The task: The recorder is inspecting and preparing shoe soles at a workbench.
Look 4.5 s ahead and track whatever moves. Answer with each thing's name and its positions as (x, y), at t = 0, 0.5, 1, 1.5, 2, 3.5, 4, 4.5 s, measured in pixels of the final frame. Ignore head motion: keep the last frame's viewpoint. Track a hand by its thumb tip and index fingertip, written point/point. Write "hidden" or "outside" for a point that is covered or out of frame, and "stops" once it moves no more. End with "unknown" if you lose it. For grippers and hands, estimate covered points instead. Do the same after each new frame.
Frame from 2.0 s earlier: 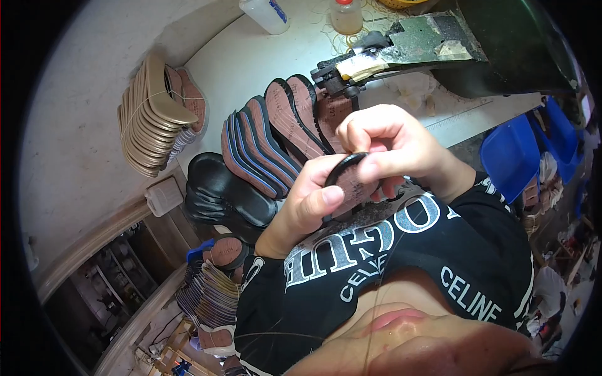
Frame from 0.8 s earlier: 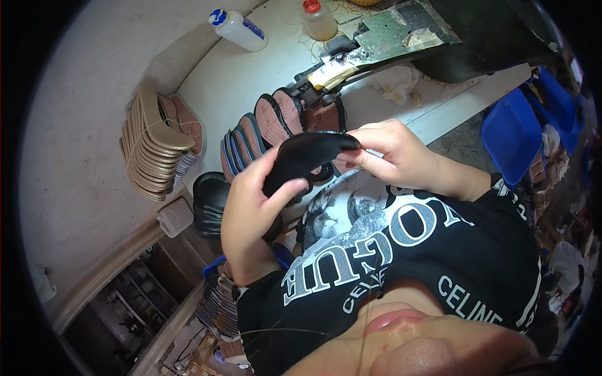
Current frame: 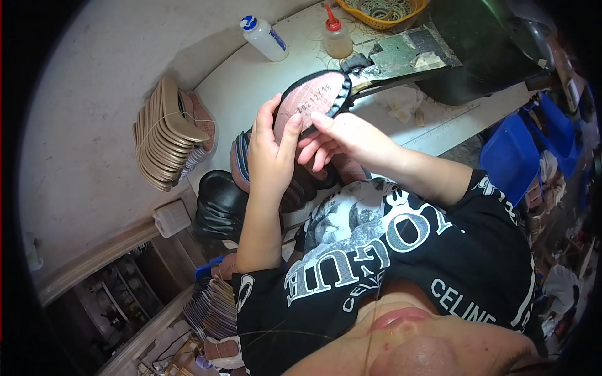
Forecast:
pink insole with black edging: (310, 105) (311, 145) (272, 160) (281, 174) (286, 165) (316, 169) stops
pink insole with blue-gray edging: (265, 141) (265, 141) (265, 141) (265, 141) (265, 141) (265, 141) (270, 165) (305, 176)
left hand: (297, 119)/(276, 99) (295, 149)/(274, 134) (255, 171)/(248, 161) (259, 156)/(253, 159) (277, 159)/(275, 144) (284, 166)/(277, 171) (271, 177)/(266, 182) (333, 198)/(322, 199)
right hand: (316, 115)/(304, 152) (325, 156)/(331, 188) (347, 210)/(348, 203) (365, 166)/(363, 157) (362, 137)/(361, 133) (327, 193)/(320, 187) (334, 190)/(328, 186) (323, 197)/(303, 175)

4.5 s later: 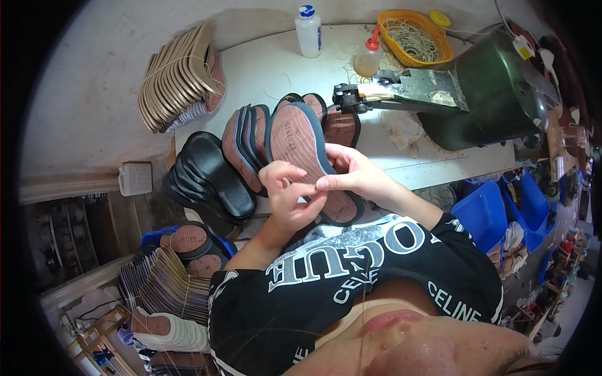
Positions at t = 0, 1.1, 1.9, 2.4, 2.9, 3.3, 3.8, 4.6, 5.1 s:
pink insole with blue-gray edging: (306, 158) (340, 166) (320, 140) (330, 116) (355, 109) (357, 101) (345, 85) (345, 89) (336, 89)
left hand: (322, 191)/(314, 186) (328, 148)/(337, 135) (340, 163)/(315, 127) (338, 86)/(317, 69) (345, 73)/(348, 70) (352, 61)/(355, 62) (325, 50)/(303, 48) (360, 84)/(346, 74) (358, 80)/(338, 75)
right hand: (319, 182)/(302, 158) (366, 181)/(325, 146) (338, 179)/(335, 172) (348, 170)/(339, 183) (379, 146)/(366, 164) (381, 128)/(361, 145) (374, 98)/(353, 107) (382, 90)/(352, 98) (377, 88)/(352, 91)

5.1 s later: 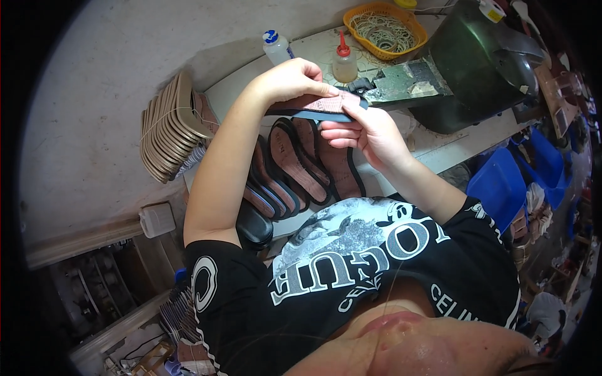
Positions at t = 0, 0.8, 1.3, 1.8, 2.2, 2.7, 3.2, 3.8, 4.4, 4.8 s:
pink insole with blue-gray edging: (318, 107) (309, 126) (306, 145) (311, 155) (315, 156) (326, 156) (348, 149) (342, 123) (334, 115) (333, 109)
left hand: (335, 94)/(316, 94) (337, 101)/(320, 110) (338, 104)/(323, 117) (341, 105)/(330, 121) (343, 107)/(330, 122) (342, 109)/(329, 131) (344, 101)/(328, 132) (325, 82)/(308, 111) (336, 100)/(321, 100) (329, 93)/(332, 75)
right hand: (353, 100)/(332, 106) (356, 99)/(334, 100) (352, 98)/(335, 103) (353, 100)/(336, 101) (354, 100)/(337, 105) (353, 100)/(335, 114) (351, 112)/(336, 127) (356, 132)/(346, 139) (343, 150)/(333, 152) (339, 120)/(328, 127)

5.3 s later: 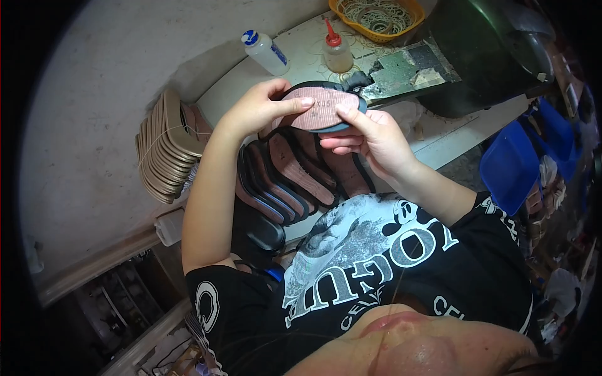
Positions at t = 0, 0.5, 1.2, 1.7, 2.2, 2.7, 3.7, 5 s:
pink insole with blue-gray edging: (315, 109) (323, 139) (338, 132) (343, 119) (313, 145) (313, 150) (304, 150) (327, 145)
left hand: (309, 103)/(296, 103) (329, 126)/(309, 140) (340, 114)/(315, 145) (334, 85)/(308, 117) (285, 120)/(320, 115) (313, 150)/(321, 128) (324, 154)/(328, 146) (308, 124)/(293, 108)
right hand: (345, 106)/(327, 118) (332, 144)/(330, 142) (345, 149)/(347, 161) (363, 143)/(365, 160) (337, 186)/(342, 199) (354, 167)/(359, 155) (349, 161)/(349, 150) (360, 179)/(351, 192)

